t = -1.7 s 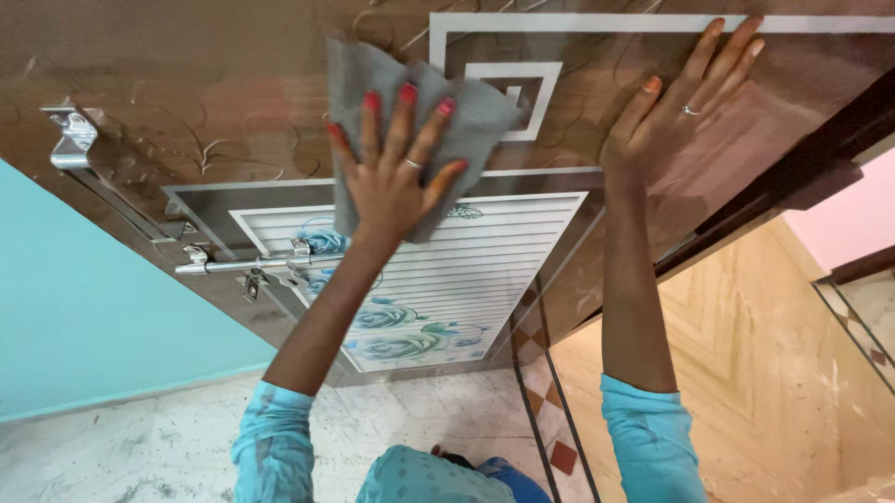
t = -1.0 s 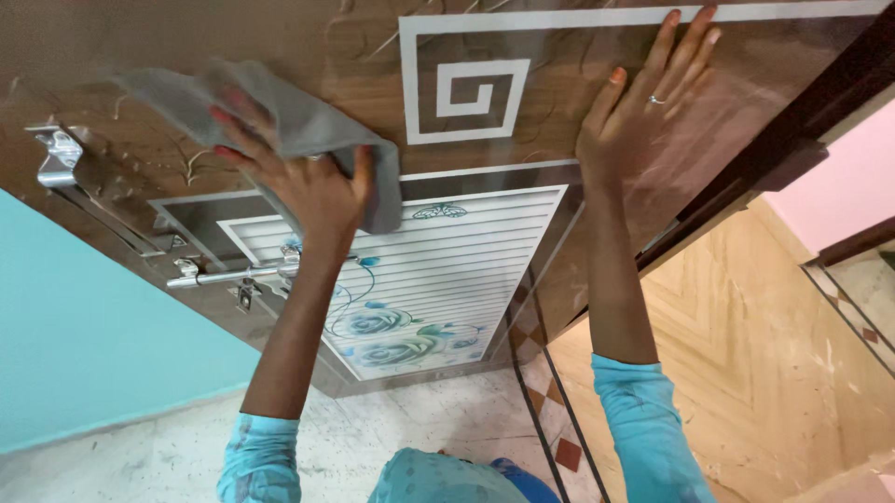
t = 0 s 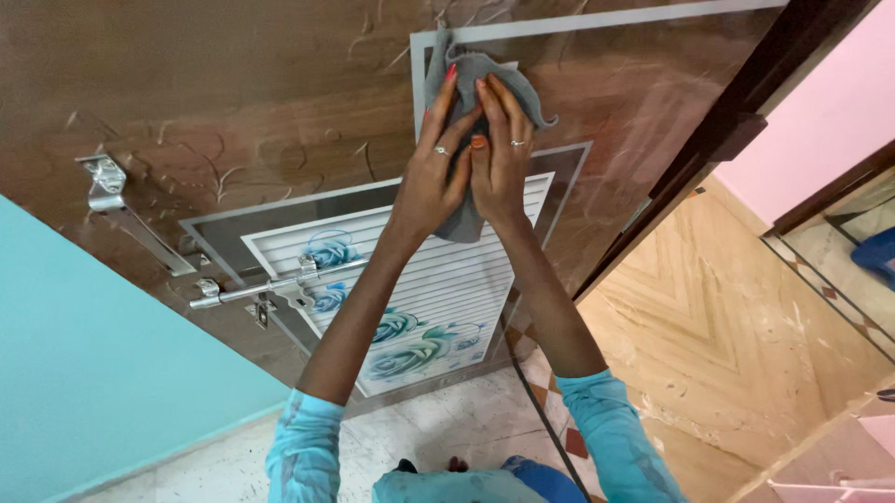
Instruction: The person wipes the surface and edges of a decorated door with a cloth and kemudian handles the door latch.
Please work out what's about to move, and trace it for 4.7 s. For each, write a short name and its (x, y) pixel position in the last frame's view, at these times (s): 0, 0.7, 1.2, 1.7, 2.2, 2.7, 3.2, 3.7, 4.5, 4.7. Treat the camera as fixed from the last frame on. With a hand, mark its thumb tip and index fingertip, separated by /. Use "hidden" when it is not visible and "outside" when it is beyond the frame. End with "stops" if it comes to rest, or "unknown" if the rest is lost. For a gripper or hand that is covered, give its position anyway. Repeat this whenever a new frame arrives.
grey cleaning cloth: (475, 126) (360, 120) (523, 78) (350, 140) (616, 120) (409, 54) (584, 93) (504, 71) (593, 114) (573, 80)
left hand: (467, 148)/(474, 110) (234, 105)/(213, 57) (249, 105)/(238, 59) (225, 109)/(183, 63) (264, 107)/(212, 56) (262, 113)/(206, 58) (262, 106)/(212, 55) (262, 105)/(209, 57) (251, 109)/(201, 58) (254, 111)/(204, 60)
right hand: (475, 133)/(483, 84) (327, 135)/(323, 90) (482, 60)/(541, 24) (293, 170)/(281, 125) (604, 98)/(655, 78) (350, 81)/(376, 13) (545, 100)/(589, 52) (477, 49)/(534, 23) (584, 97)/(634, 84) (566, 50)/(617, 33)

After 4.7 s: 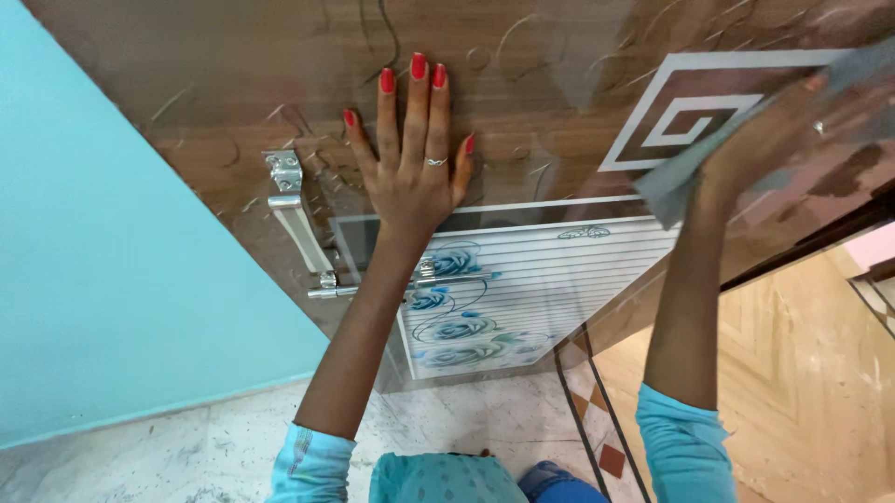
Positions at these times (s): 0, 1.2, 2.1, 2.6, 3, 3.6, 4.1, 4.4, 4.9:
grey cleaning cloth: (783, 126) (720, 47) outside (847, 68) (822, 150) (753, 55) (805, 151) outside (588, 190)
left hand: (465, 134)/(439, 81) (467, 136)/(440, 81) (433, 134)/(391, 75) (425, 135)/(382, 72) (422, 129)/(380, 68) (427, 137)/(382, 78) (426, 137)/(381, 82) (427, 131)/(380, 74) (441, 143)/(402, 89)
right hand: (788, 92)/(861, 82) (634, 62)/(708, 3) outside (738, 77)/(830, 32) (746, 143)/(816, 95) (670, 68)/(736, 0) (737, 154)/(796, 110) outside (523, 215)/(529, 186)

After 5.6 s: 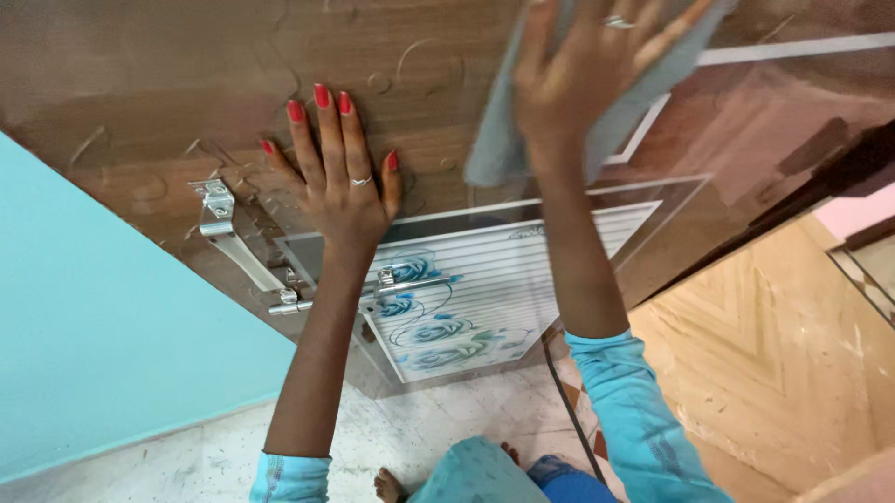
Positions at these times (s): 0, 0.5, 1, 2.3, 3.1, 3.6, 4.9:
grey cleaning cloth: (587, 63) (681, 142) (465, 96) (357, 92) (651, 139) hidden (320, 132)
left hand: (386, 147)/(343, 101) (403, 149)/(371, 101) (404, 197)/(342, 120) (228, 193)/(205, 145) (233, 195)/(229, 140) (221, 200)/(176, 154) (222, 194)/(166, 155)
right hand: (546, 20)/outside (661, 124)/(721, 96) (380, 49)/outside (254, 74)/(275, 16) (638, 105)/(693, 82) unknown

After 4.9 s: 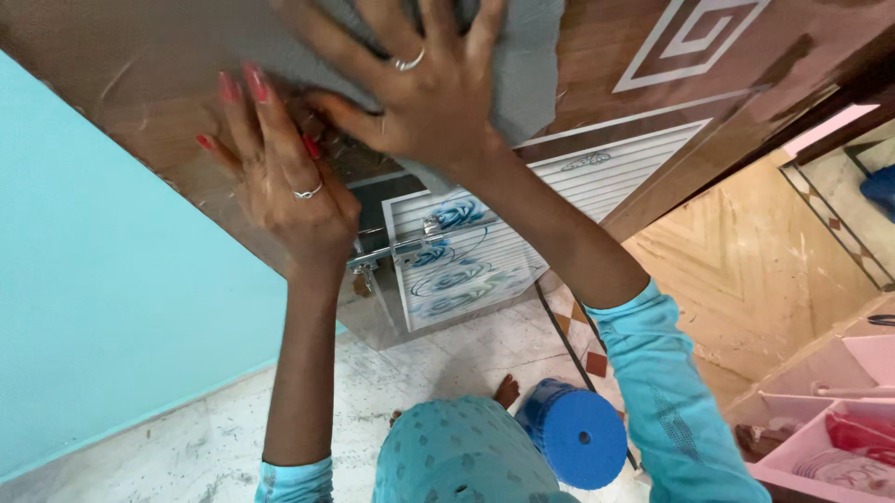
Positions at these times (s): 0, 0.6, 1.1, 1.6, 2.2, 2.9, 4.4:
grey cleaning cloth: (427, 56) (636, 40) outside (828, 44) outside (488, 110) (765, 63)
left hand: (303, 138)/(260, 88) (278, 147)/(234, 94) unknown
right hand: (314, 88)/(315, 13) (549, 94)/(585, 6) outside (798, 33)/(862, 11) outside (417, 163)/(412, 105) (728, 54)/(797, 23)

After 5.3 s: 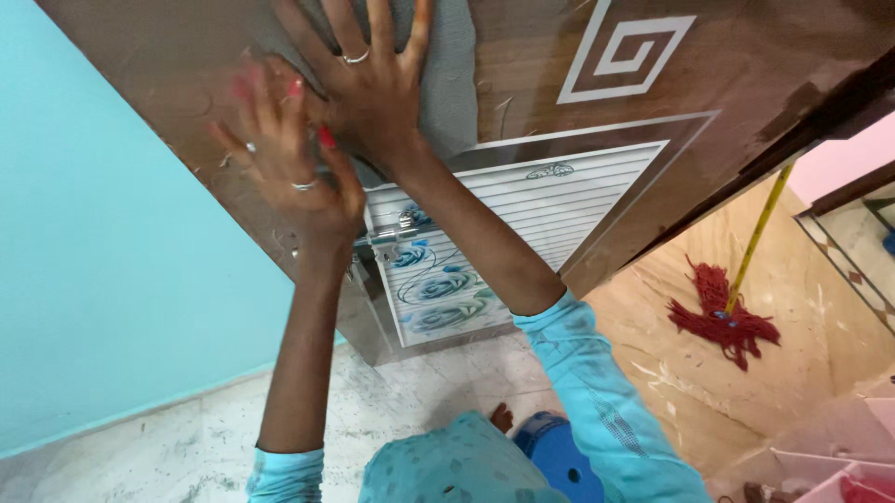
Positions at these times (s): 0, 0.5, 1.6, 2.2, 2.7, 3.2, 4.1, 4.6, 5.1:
grey cleaning cloth: (378, 63) (448, 88) (622, 106) (364, 93) (343, 41) (596, 50) (866, 44) (660, 57) (372, 76)
left hand: (323, 131)/(292, 80) (449, 102)/(385, 29) (651, 127)/(662, 87) (427, 109)/(399, 45) (420, 48)/outside (637, 63)/(652, 14) (842, 88)/outside (669, 107)/(703, 55) (426, 70)/(383, 14)
right hand: (274, 64)/(283, 0) (420, 89)/(411, 53) (726, 17)/outside (741, 17)/outside (743, 26)/outside (732, 34)/outside (767, 113)/(825, 112) (792, 107)/(847, 103) (787, 98)/(813, 96)

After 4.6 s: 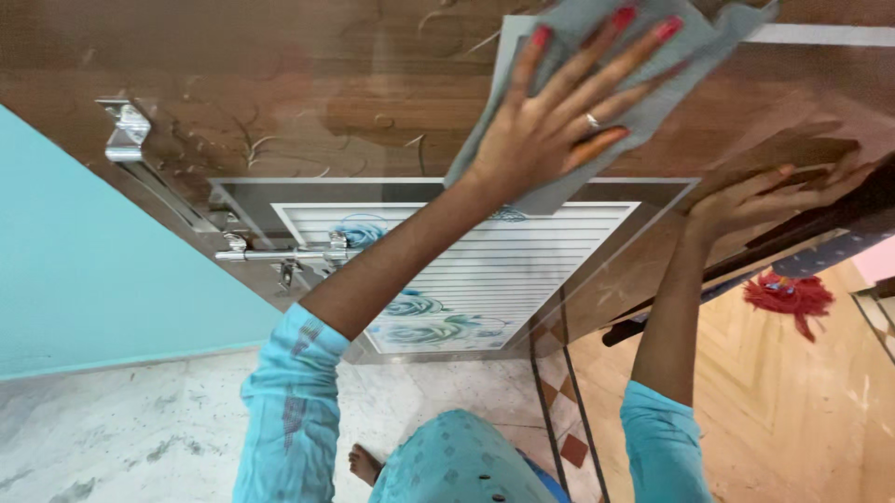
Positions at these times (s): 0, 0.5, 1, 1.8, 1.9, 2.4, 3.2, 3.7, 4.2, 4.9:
grey cleaning cloth: (601, 84) (243, 60) (244, 58) (838, 97) (852, 104) (785, 99) (220, 77) (317, 189) (245, 51) (304, 180)
left hand: (614, 143)/(644, 89) (312, 61)/outside (329, 78)/(275, 19) (867, 121)/outside (873, 127)/outside (817, 124)/(862, 76) (286, 80)/(207, 23) (371, 197)/(355, 163) (311, 7)/outside (349, 188)/(329, 152)
right hand: (794, 166)/(864, 174) (797, 155)/(836, 158) (749, 124)/(812, 116) (860, 263)/(877, 222) (891, 286)/outside outside (606, 88)/(679, 56) (624, 92)/(690, 69) (644, 109)/(701, 90) (622, 82)/(693, 59)

